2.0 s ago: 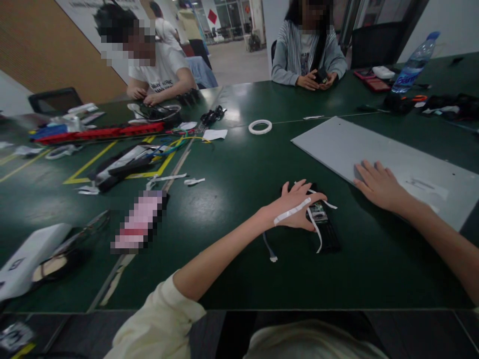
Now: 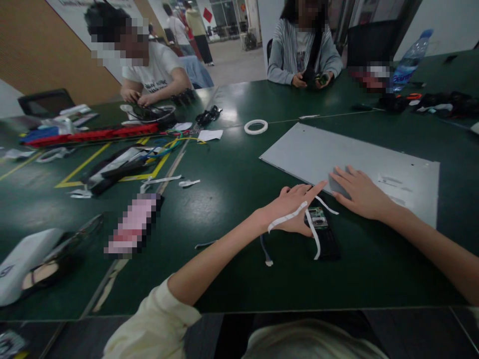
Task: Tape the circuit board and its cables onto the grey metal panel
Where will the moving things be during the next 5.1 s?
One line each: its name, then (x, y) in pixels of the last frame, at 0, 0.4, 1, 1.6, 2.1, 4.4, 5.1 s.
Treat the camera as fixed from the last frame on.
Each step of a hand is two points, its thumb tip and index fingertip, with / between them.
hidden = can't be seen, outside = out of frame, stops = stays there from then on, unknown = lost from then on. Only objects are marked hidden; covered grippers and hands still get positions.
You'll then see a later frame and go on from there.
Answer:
grey metal panel: (352, 167) (352, 169) (352, 169) (352, 169) (352, 169) (318, 205) (309, 207)
circuit board in black frame with cables: (311, 217) (312, 218) (312, 217) (307, 218) (342, 174) (321, 213) (321, 213)
white tape strip: (287, 216) (287, 216) (284, 214) (248, 218) (239, 197) (211, 164) (203, 188)
white tape strip: (314, 232) (314, 232) (316, 232) (304, 233) (334, 182) (323, 230) (323, 230)
white tape strip: (321, 201) (321, 201) (322, 201) (318, 198) (357, 164) (332, 193) (332, 193)
left hand: (317, 236)/(326, 182) (320, 235)/(326, 181) (316, 238)/(325, 178) (290, 241)/(292, 183) (275, 185)/(271, 159) (243, 160)/(235, 149) (238, 175)/(224, 159)
right hand: (333, 195)/(331, 175) (333, 195)/(330, 174) (328, 219)/(320, 180) (322, 229)/(312, 188) (353, 188)/(366, 156) (390, 156)/(394, 143) (385, 161)/(391, 146)

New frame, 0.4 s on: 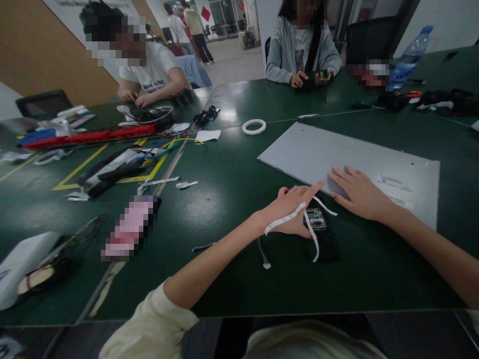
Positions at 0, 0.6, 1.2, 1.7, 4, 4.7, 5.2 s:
grey metal panel: (350, 166) (350, 166) (350, 166) (350, 166) (316, 207) (307, 208) (307, 208)
circuit board in black frame with cables: (310, 219) (310, 219) (305, 220) (340, 174) (319, 215) stops
white tape strip: (285, 218) (282, 217) (245, 221) (236, 199) (207, 166) (200, 190) (188, 191)
white tape strip: (312, 234) (314, 234) (302, 236) (332, 183) (321, 232) stops
white tape strip: (320, 202) (320, 203) (316, 199) (355, 164) (330, 194) stops
left hand: (318, 237)/(324, 182) (314, 240)/(323, 179) (288, 244)/(290, 184) (272, 187)/(268, 160) (240, 161)/(232, 150) (235, 177)/(221, 160) (220, 167)/(211, 157)
right hand: (332, 196)/(329, 175) (326, 220)/(318, 180) (320, 232)/(310, 189) (351, 189)/(365, 156) (389, 156)/(394, 142) (384, 161)/(390, 145) (410, 152)/(398, 146)

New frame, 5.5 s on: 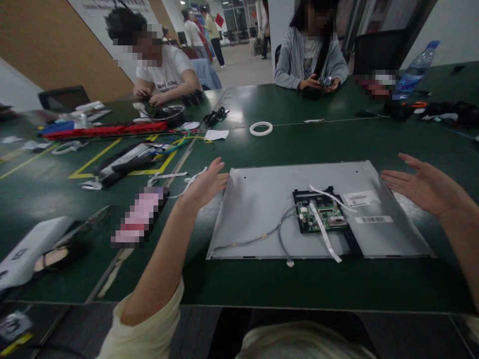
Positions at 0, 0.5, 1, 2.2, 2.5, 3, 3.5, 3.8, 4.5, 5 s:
circuit board in black frame with cables: (321, 215) (321, 215) (321, 215) (321, 215) (321, 215) (321, 215) (321, 215) (316, 213) (307, 205) (307, 204)
white tape strip: (189, 183) (189, 181) (189, 179) (187, 184) (187, 184) (186, 185) (193, 188) (196, 189) (213, 195) (242, 208)
white tape strip: (323, 232) (323, 232) (323, 232) (323, 232) (323, 232) (323, 232) (323, 232) (323, 232) (307, 220) (307, 219)
white tape strip: (333, 196) (333, 196) (333, 196) (333, 196) (333, 196) (333, 196) (333, 196) (328, 194) (321, 189) (319, 189)
left hand: (224, 163)/(221, 159) (217, 159)/(222, 160) (224, 163)/(223, 161) (225, 167)/(223, 161) (225, 167)/(223, 162) (225, 167)/(223, 162) (233, 170)/(229, 161) (237, 171)/(233, 162) (251, 180)/(244, 166) (285, 209)/(279, 171)
right hand: (404, 163)/(400, 156) (407, 165)/(397, 158) (417, 158)/(395, 158) (418, 156)/(394, 156) (416, 157)/(393, 156) (411, 159)/(391, 157) (358, 196)/(359, 165) (336, 229)/(327, 187) (323, 216)/(319, 180) (320, 216)/(317, 181)

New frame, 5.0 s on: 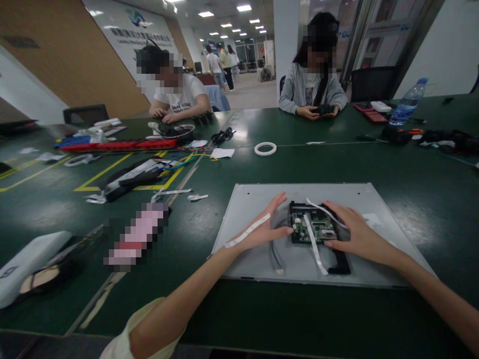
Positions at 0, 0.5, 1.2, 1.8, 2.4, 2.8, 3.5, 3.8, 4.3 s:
white tape strip: (248, 230) (259, 237) stops
left hand: (292, 233)/(286, 193) (300, 249)/(295, 196) (299, 249)/(292, 196) (298, 250)/(291, 195) (298, 249)/(292, 197) (299, 246)/(293, 196) stops
right hand: (328, 241)/(324, 204) (328, 240)/(324, 202) (327, 241)/(324, 202) (327, 241)/(324, 202) (327, 241)/(325, 202) (330, 239)/(327, 202) (345, 218)/(340, 210) (342, 223)/(338, 214) (344, 222)/(338, 218)

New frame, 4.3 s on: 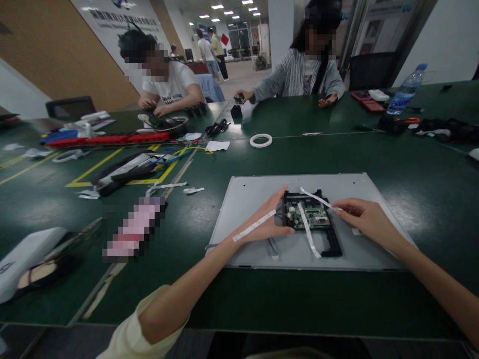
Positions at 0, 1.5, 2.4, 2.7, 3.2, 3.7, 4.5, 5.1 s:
white tape strip: (254, 225) (249, 218) (250, 221) (249, 221) (272, 216) (276, 209) (278, 210) (268, 201)
left hand: (294, 234)/(290, 187) (289, 228)/(284, 183) (290, 233)/(284, 185) (290, 231)/(285, 185) (306, 206)/(310, 188) (302, 196)/(309, 192) (302, 196)/(308, 189) (299, 206)/(296, 204)
right hand: (337, 211)/(332, 207) (342, 212)/(336, 194) (340, 215)/(328, 208) (340, 212)/(331, 210) (339, 213)/(331, 211) (340, 215)/(329, 211) (343, 215)/(329, 216) (340, 227)/(324, 220)

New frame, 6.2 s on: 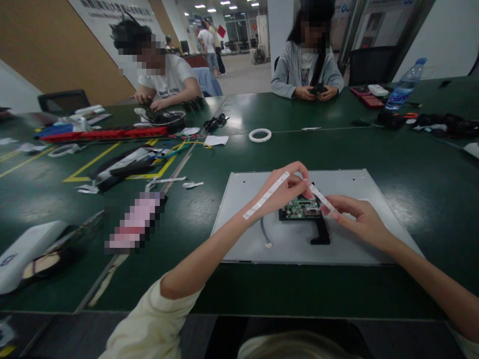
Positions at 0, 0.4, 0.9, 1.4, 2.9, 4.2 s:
white tape strip: (266, 195) (271, 199) (271, 200) (279, 207) (291, 245) (285, 207)
white tape strip: (320, 196) (322, 194) (317, 209) (321, 216) (324, 229) (324, 229)
left hand: (312, 185)/(308, 184) (310, 191)/(308, 191) (307, 188)/(307, 191) (318, 216)/(313, 223) (290, 228)/(291, 233) (282, 192)/(278, 209)
right hand: (331, 215)/(323, 202) (339, 203)/(335, 206) (336, 213)/(339, 222) (330, 217)/(333, 227) (344, 209)/(344, 205) (309, 212)/(296, 209)

